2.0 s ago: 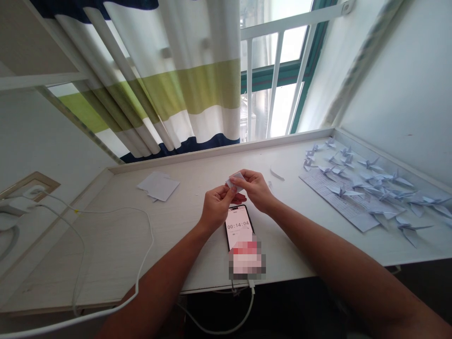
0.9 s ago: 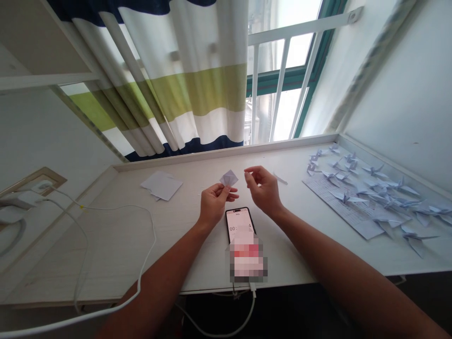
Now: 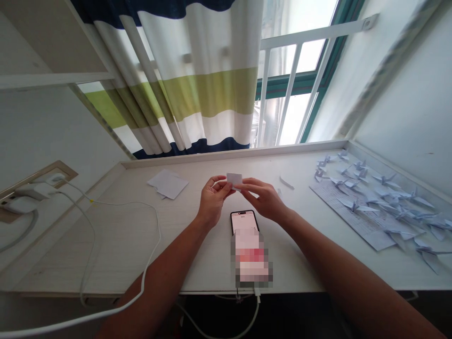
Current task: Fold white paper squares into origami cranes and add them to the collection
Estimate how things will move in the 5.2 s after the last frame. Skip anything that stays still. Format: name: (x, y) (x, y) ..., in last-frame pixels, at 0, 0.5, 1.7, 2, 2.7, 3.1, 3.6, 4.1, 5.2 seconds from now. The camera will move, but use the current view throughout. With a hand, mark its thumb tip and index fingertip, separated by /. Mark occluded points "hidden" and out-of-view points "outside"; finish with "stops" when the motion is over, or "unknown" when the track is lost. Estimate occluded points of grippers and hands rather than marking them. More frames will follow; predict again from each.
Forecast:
left hand: (232, 182)/(226, 178) (237, 186)/(234, 181) (246, 191)/(246, 190) (247, 194)/(246, 189) (246, 193)/(244, 191) (246, 192)/(245, 190) (246, 194)/(246, 192) (245, 191)/(249, 192) (247, 194)/(247, 192)
right hand: (240, 192)/(231, 189) (242, 191)/(239, 189) (243, 182)/(249, 176) (243, 183)/(249, 176) (244, 181)/(243, 185) (242, 183)/(243, 185) (244, 182)/(244, 188) stops

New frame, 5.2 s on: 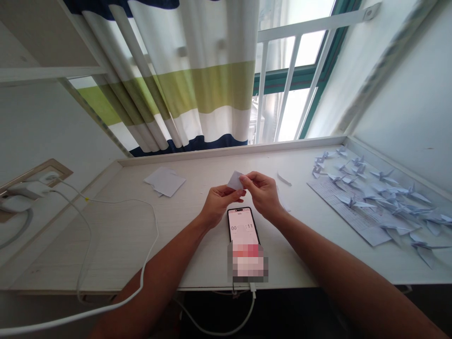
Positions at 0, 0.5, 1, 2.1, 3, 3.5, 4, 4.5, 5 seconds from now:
folded white paper square: (236, 181) (235, 180) (236, 179) (238, 183) (240, 194) (242, 190) (238, 180) (240, 179) (242, 180)
left hand: (243, 191)/(243, 189) (242, 191)/(243, 188) (242, 188)/(243, 187) (241, 188)/(241, 188) (240, 196)/(242, 198) (241, 191)/(242, 197) (238, 183)/(238, 189) (243, 188)/(246, 188) (247, 190)/(249, 191)
right hand: (240, 176)/(241, 183) (240, 177)/(240, 183) (240, 176)/(241, 181) (239, 181)/(239, 172) (240, 188)/(240, 193) (243, 183)/(238, 184) (234, 185)/(235, 189) (236, 181)/(241, 189) (237, 182)/(241, 189)

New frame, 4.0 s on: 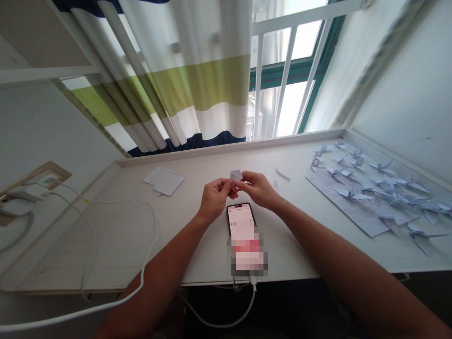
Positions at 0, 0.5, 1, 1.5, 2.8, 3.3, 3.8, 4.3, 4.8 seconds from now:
left hand: (236, 180)/(237, 185) (242, 184)/(245, 185) (245, 186)/(247, 188) (246, 188)/(248, 188) (240, 183)/(242, 188) (239, 182)/(240, 181) stops
right hand: (233, 181)/(234, 186) (235, 177)/(239, 185) (235, 178)/(240, 185) (233, 178)/(239, 186) (234, 179)/(234, 171) (237, 178)/(233, 176) (233, 179)/(233, 179) (234, 179)/(236, 181) (239, 172)/(237, 169)

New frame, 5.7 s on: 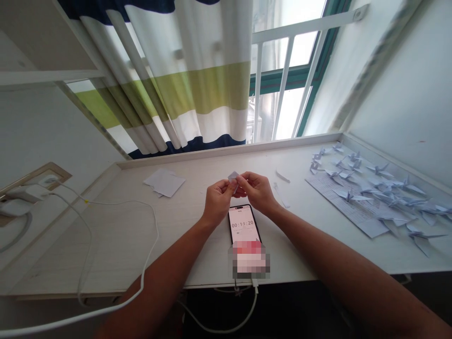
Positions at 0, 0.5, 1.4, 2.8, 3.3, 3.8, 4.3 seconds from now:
left hand: (239, 180)/(241, 184) (244, 183)/(244, 191) (237, 181)/(236, 177) (237, 184)/(236, 182) (234, 180)/(232, 178) (236, 181)/(230, 175) (236, 181)/(229, 171)
right hand: (236, 177)/(236, 183) (236, 177)/(238, 185) (236, 179)/(234, 177) (236, 178)/(237, 173) (238, 177)/(235, 170) (237, 176)/(236, 172) (238, 176)/(238, 177)

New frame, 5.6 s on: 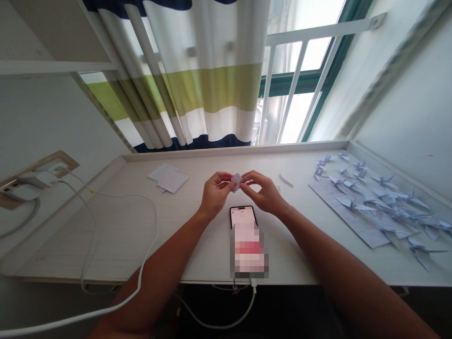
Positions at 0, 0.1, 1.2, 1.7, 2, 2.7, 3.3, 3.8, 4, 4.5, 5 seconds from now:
right hand: (239, 184)/(237, 185) (240, 183)/(239, 185) (240, 181)/(239, 182) (239, 184)/(238, 178) (241, 181)/(241, 174) (242, 180)/(238, 175) (240, 180)/(241, 179) (245, 180)/(241, 180) (242, 180)/(241, 179) stops

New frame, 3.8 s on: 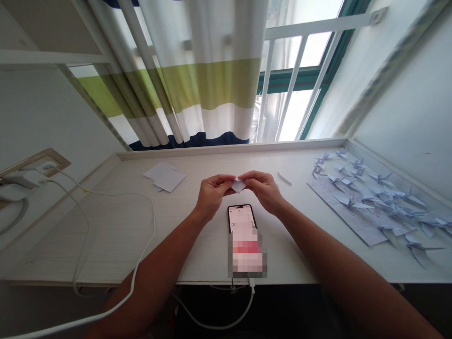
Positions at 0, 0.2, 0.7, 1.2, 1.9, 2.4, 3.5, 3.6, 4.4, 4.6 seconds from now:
folded white paper square: (238, 186) (237, 185) (238, 181) (241, 181) (239, 183) (239, 185) (238, 186) (238, 186) (236, 192) (235, 194)
left hand: (237, 179)/(235, 177) (237, 178)/(236, 177) (238, 179)/(234, 171) (238, 179)/(237, 174) (238, 179)/(237, 176) (237, 179)/(237, 178) (239, 180)/(238, 180) (237, 179)/(237, 180) (238, 182)/(234, 189) (239, 185)/(235, 189)
right hand: (243, 179)/(239, 179) (240, 179)/(239, 177) (239, 180)/(238, 175) (243, 176)/(241, 175) (240, 180)/(238, 178) (240, 178)/(240, 181) (238, 179)/(238, 182) (238, 179)/(238, 182) (234, 186)/(233, 188) (234, 188)/(232, 192)

